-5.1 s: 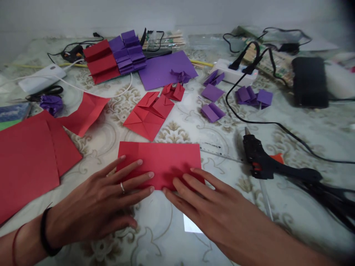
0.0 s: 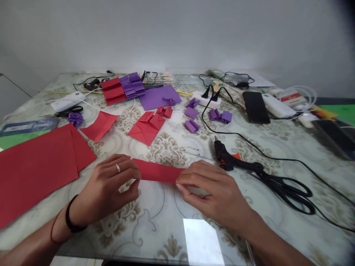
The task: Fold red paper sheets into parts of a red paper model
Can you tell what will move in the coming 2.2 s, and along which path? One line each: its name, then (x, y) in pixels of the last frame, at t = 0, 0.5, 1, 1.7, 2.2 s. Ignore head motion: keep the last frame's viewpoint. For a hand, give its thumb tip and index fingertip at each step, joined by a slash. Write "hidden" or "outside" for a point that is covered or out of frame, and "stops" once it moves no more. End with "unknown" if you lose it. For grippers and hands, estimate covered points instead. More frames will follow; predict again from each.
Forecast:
red paper sheet folded into a strip: (154, 171) (159, 161) (143, 204) (150, 190) (149, 184)
left hand: (136, 175)/(140, 181) (152, 178)/(155, 171) (148, 180)/(152, 173) (147, 207)/(157, 196) (135, 190)/(157, 190)
right hand: (180, 179)/(179, 188) (170, 187)/(168, 193) (189, 178)/(170, 178) (179, 197)/(176, 200) (176, 182)/(166, 181)

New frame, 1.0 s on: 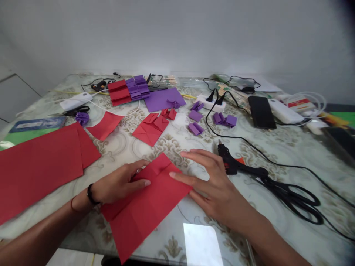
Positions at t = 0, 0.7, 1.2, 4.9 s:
red paper sheet folded into a strip: (145, 203) (153, 189) (152, 184) (161, 194)
left hand: (151, 179)/(155, 173) (150, 206)/(160, 196) (138, 189)/(159, 190) (157, 211)/(161, 206)
right hand: (192, 179)/(173, 178) (181, 198)/(178, 201) (178, 183)/(169, 182) unknown

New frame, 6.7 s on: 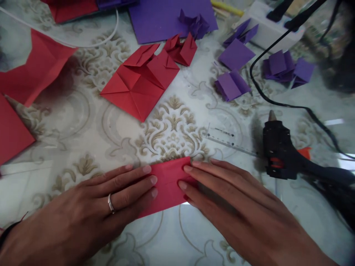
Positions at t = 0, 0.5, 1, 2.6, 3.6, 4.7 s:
red paper sheet folded into a strip: (143, 191) (135, 194) (138, 190) (134, 186) (141, 186) (139, 185)
left hand: (119, 208)/(156, 198) (127, 206)/(165, 201) unknown
right hand: (212, 206)/(182, 189) (219, 214)/(186, 191) (221, 220)/(186, 187) (187, 210)/(163, 187) (186, 211)/(163, 190) (162, 225)/(160, 195)

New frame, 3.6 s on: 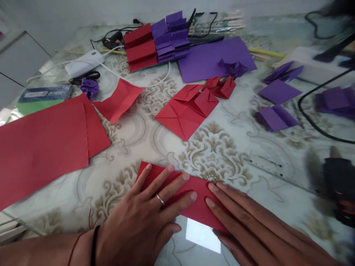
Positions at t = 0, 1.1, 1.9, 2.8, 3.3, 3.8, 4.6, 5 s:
red paper sheet folded into a strip: (183, 194) (182, 193) (183, 193) (190, 198) (182, 194) (179, 194) (174, 191) (176, 193)
left hand: (173, 216)/(196, 196) (162, 197)/(192, 197) (158, 196)/(188, 191) (162, 196)/(186, 193) (168, 200)/(181, 197) (158, 199)/(179, 193) (133, 187)/(154, 184) (146, 179)/(158, 167)
right hand: (230, 232)/(208, 202) (206, 235)/(203, 207) (198, 230)/(191, 201) (268, 248)/(235, 208) (210, 215)/(192, 196) (207, 216)/(189, 195) (213, 214)/(192, 197) (199, 198)/(191, 189)

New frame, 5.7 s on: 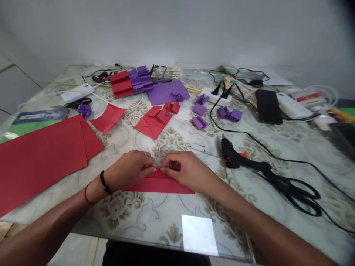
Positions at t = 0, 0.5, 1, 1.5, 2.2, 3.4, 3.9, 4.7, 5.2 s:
red paper sheet folded into a strip: (157, 180) (161, 189) (160, 184) (159, 187) (179, 152) (168, 188) (168, 193) (160, 162) (165, 150)
left hand: (153, 168)/(154, 173) (157, 175)/(157, 182) (152, 173)/(150, 181) (152, 175)/(157, 180) (141, 135)/(146, 139) (164, 163)/(162, 166) (157, 162)/(156, 165) (134, 126)/(131, 123) (158, 159)/(160, 153)
right hand: (164, 169)/(162, 172) (174, 179)/(172, 182) (194, 163)/(191, 163) (171, 176)/(167, 181) (193, 146)/(194, 151) (172, 166)/(175, 171) (171, 181)/(176, 181) (173, 164)/(175, 159) (171, 168)/(168, 156)

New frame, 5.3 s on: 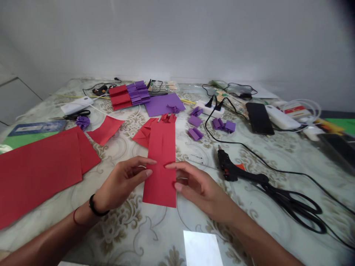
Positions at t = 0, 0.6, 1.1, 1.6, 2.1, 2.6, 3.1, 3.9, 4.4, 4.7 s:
red paper sheet folded into a strip: (161, 163) (163, 162) (162, 155) (156, 165) (164, 193) (166, 220) (162, 211) (151, 210) (163, 216) (167, 210)
left hand: (153, 169)/(157, 165) (157, 188)/(163, 184) (159, 178)/(148, 160) (162, 178)/(162, 182) (162, 179)/(163, 182) (153, 175)/(158, 182) (161, 183)/(162, 174) (155, 177)/(155, 185) (159, 180)/(161, 184) (161, 185)/(158, 189)
right hand: (173, 184)/(165, 170) (176, 192)/(171, 182) (172, 177)/(178, 161) (168, 178)/(170, 186) (170, 175)/(173, 182) (178, 178)/(172, 180) (169, 178)/(169, 179) (180, 180)/(182, 183) (167, 184)/(170, 190) (167, 181)/(169, 190)

